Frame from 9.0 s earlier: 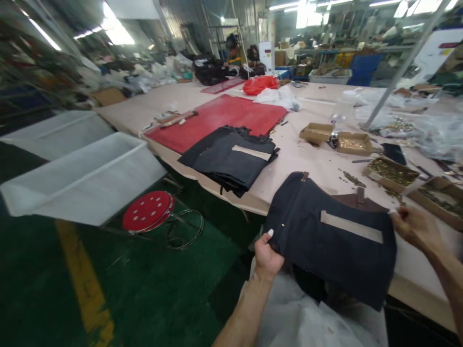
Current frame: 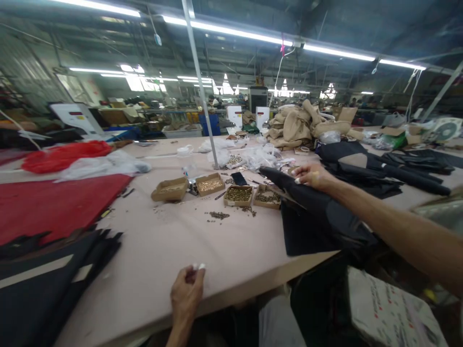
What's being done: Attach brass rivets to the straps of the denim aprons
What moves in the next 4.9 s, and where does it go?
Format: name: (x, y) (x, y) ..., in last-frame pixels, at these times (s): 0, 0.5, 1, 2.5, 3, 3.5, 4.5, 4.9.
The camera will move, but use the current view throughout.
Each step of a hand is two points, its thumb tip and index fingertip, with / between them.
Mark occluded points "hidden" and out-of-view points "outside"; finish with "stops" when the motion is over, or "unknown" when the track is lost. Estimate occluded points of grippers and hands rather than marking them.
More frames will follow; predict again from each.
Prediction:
dark denim apron with beige strip and brown leather tabs: hidden (267, 261) (257, 271) (216, 288) (227, 289) (234, 289) (235, 284) (243, 286)
left hand: (205, 266)/(199, 268) (238, 275)/(234, 268) (217, 299)/(215, 293) (171, 250)/(167, 244) (170, 275)/(167, 273) unknown

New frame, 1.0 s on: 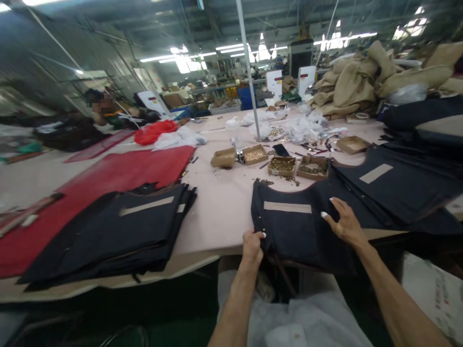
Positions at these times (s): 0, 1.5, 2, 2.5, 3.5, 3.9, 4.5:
dark denim apron with beige strip and brown leather tabs: (298, 224) (262, 230) (271, 232) (276, 234) (277, 231) (284, 233) (285, 236)
left hand: (265, 236)/(263, 232) (227, 198)/(223, 193) (228, 215)/(226, 213) unknown
right hand: (326, 215)/(329, 201) (292, 219)/(294, 216) (304, 213)/(307, 219) (311, 212)/(310, 216) (306, 209)/(306, 215) (324, 209)/(326, 209) (309, 211)/(310, 199)

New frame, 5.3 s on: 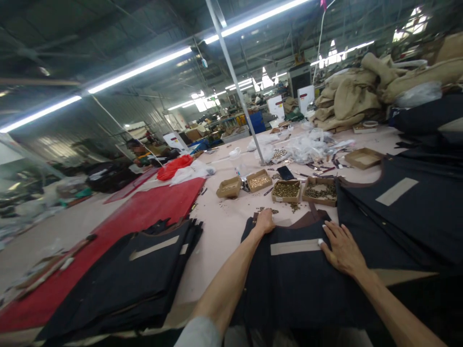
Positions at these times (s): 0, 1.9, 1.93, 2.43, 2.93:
dark denim apron with beige strip and brown leather tabs: (300, 275) (303, 271) (302, 272) (295, 275) (298, 262)
right hand: (324, 243)/(323, 228) (325, 241)/(324, 227) (325, 241)/(324, 228) (326, 243)/(325, 230) (325, 233)/(323, 221)

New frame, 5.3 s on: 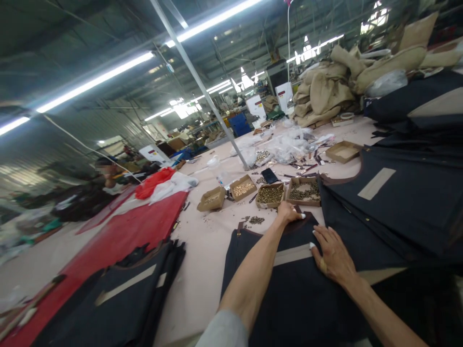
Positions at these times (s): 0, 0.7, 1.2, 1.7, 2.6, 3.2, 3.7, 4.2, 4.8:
dark denim apron with beige strip and brown leather tabs: (293, 284) (285, 312) (255, 332) outside (240, 333) (241, 321) stops
left hand: (304, 217)/(296, 214) (319, 316)/(310, 304) (326, 338)/(295, 290) outside (220, 266)/(224, 259) (243, 240)/(249, 237) (245, 239)/(249, 238) (250, 243)/(254, 235) (256, 246)/(260, 242)
right hand: (315, 246)/(312, 233) (309, 255)/(314, 252) unknown

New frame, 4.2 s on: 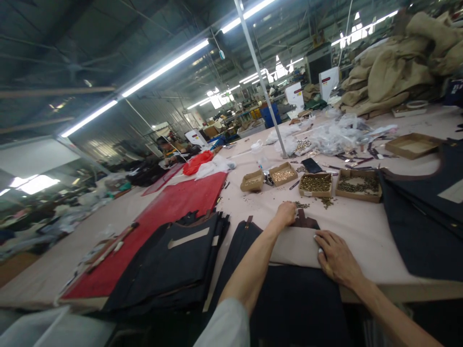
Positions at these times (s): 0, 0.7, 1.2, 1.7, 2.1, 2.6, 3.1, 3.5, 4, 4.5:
left hand: (292, 219)/(296, 213) (299, 223)/(303, 220) (303, 223)/(297, 219) unknown

